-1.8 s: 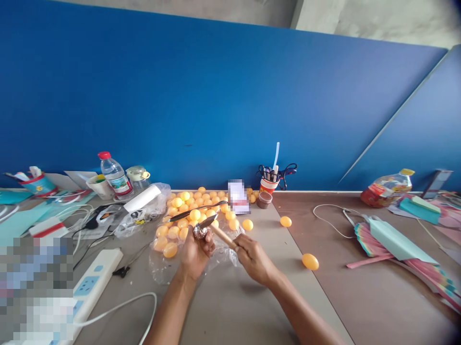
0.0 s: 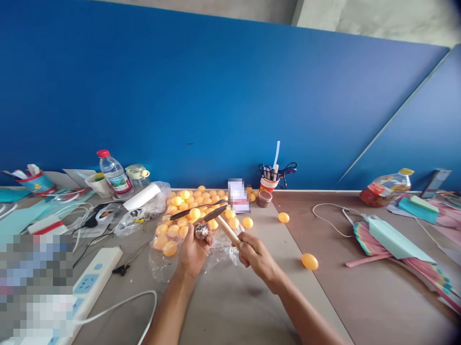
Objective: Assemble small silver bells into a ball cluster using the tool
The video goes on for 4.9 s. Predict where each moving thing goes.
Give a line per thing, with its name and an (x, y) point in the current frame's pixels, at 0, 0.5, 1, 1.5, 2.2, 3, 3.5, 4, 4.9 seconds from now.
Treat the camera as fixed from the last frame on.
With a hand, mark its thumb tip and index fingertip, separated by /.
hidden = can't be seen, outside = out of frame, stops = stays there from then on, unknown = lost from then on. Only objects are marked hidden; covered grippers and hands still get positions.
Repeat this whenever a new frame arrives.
silver bell ball cluster: (201, 231) (200, 234) (202, 234) (201, 235) (202, 233) (201, 228) (202, 227) (207, 228) (211, 228)
left hand: (195, 222)/(203, 223) (197, 222)/(202, 223) (198, 222)/(202, 224) (193, 221)/(204, 225) (195, 223)/(202, 223) (211, 228)/(202, 221) (210, 227)/(202, 221) (214, 233)/(207, 221) (213, 233)/(208, 220)
right hand: (238, 245)/(239, 253) (239, 242)/(237, 251) (239, 247)/(238, 255) (239, 245)/(236, 251) (243, 236)/(244, 244) (244, 239)/(240, 238) (244, 239)/(241, 239) (241, 241)/(239, 241) (242, 242)/(238, 241)

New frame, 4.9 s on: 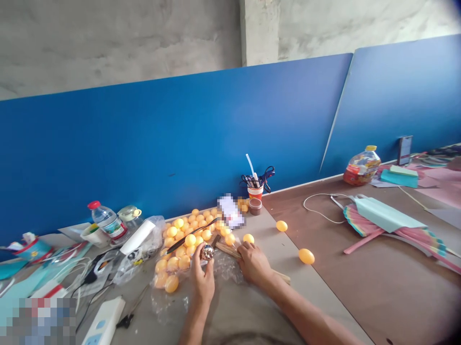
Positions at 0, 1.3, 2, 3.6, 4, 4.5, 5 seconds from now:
silver bell ball cluster: (207, 252) (196, 254) (206, 256) stops
wooden-handled hammer: (236, 253) (246, 260) stops
left hand: (210, 256)/(204, 244) (202, 254)/(194, 246) (211, 258)/(204, 247) stops
right hand: (242, 258)/(239, 258) (224, 274)/(224, 279) (224, 281)/(218, 281) unknown

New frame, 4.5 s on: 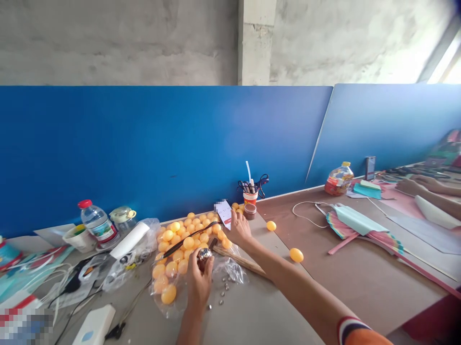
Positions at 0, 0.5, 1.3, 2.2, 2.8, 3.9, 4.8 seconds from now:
silver bell ball cluster: (204, 256) (205, 255) (203, 255) (207, 254) (208, 256) (194, 254) (204, 255)
smartphone with lit screen: (225, 214) (221, 209) (224, 198) (222, 196) (220, 198) stops
left hand: (210, 255)/(202, 249) (209, 256)/(202, 248) (209, 255)/(202, 249) (210, 256)/(204, 250) (211, 256)/(205, 249) (200, 252)/(193, 249) (210, 256)/(202, 248)
right hand: (226, 227)/(231, 211) (221, 222)/(228, 203) (220, 208)/(232, 193) (217, 207)/(229, 193) (216, 210)/(228, 196) (223, 286)/(220, 288) (225, 282)/(219, 285)

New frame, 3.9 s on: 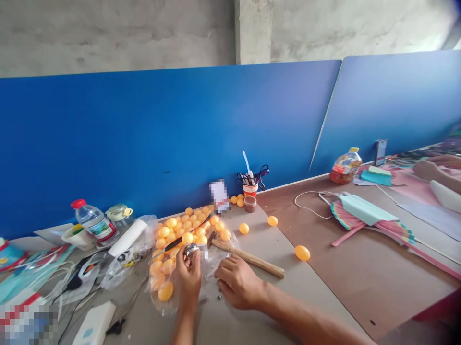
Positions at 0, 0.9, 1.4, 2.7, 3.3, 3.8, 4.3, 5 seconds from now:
silver bell ball cluster: (191, 251) (202, 251) (214, 254) (218, 255) (220, 256) (221, 257) (221, 256) (208, 249)
left hand: (196, 250)/(190, 246) (207, 252)/(199, 245) (216, 259)/(212, 245) (219, 260)/(217, 247) (220, 260)/(219, 248) (220, 261)/(220, 249) (222, 260)/(219, 249) (206, 249)/(205, 244)
right hand: (221, 283)/(217, 285) (223, 279)/(217, 282) (224, 260)/(222, 259) (223, 257)/(224, 256) (223, 254)/(226, 256) (224, 255)/(226, 256) (224, 252)/(227, 252) (238, 246)/(235, 244)

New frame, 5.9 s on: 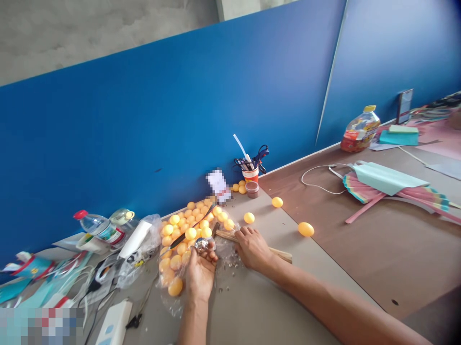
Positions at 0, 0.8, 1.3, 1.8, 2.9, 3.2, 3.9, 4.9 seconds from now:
silver bell ball cluster: (202, 245) (200, 245) (201, 245) (197, 244) (197, 253) (197, 254) (194, 257) (192, 258)
wooden-handled hammer: (249, 245) (247, 244) (244, 246) (240, 236) (224, 254) stops
left hand: (196, 244)/(204, 246) (193, 244)/(204, 246) (197, 246)/(201, 242) (195, 246)/(199, 243) (185, 248)/(193, 236) (185, 248)/(192, 239) (185, 249)/(189, 243) (182, 250)/(186, 237)
right hand: (238, 245)/(237, 241) (238, 246)/(237, 242) (240, 244)/(239, 244) (239, 241)/(239, 231) (228, 260)/(232, 264) (229, 258)/(233, 263) (227, 263)/(232, 269) (227, 266)/(229, 270)

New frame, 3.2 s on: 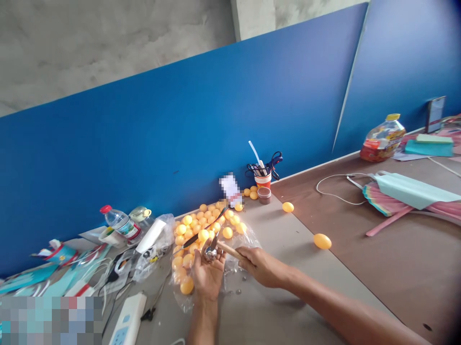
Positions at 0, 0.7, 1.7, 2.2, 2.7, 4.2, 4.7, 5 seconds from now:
left hand: (198, 247)/(205, 238) (198, 248)/(202, 241) (195, 248)/(199, 236) (196, 249)/(201, 236) (194, 250)/(195, 239) unknown
right hand: (241, 259)/(245, 264) (239, 264)/(244, 270) (240, 266)/(242, 271) (239, 273)/(241, 275) (239, 267)/(242, 270) (238, 271)/(243, 270) (240, 266)/(244, 267) (240, 264)/(245, 268)

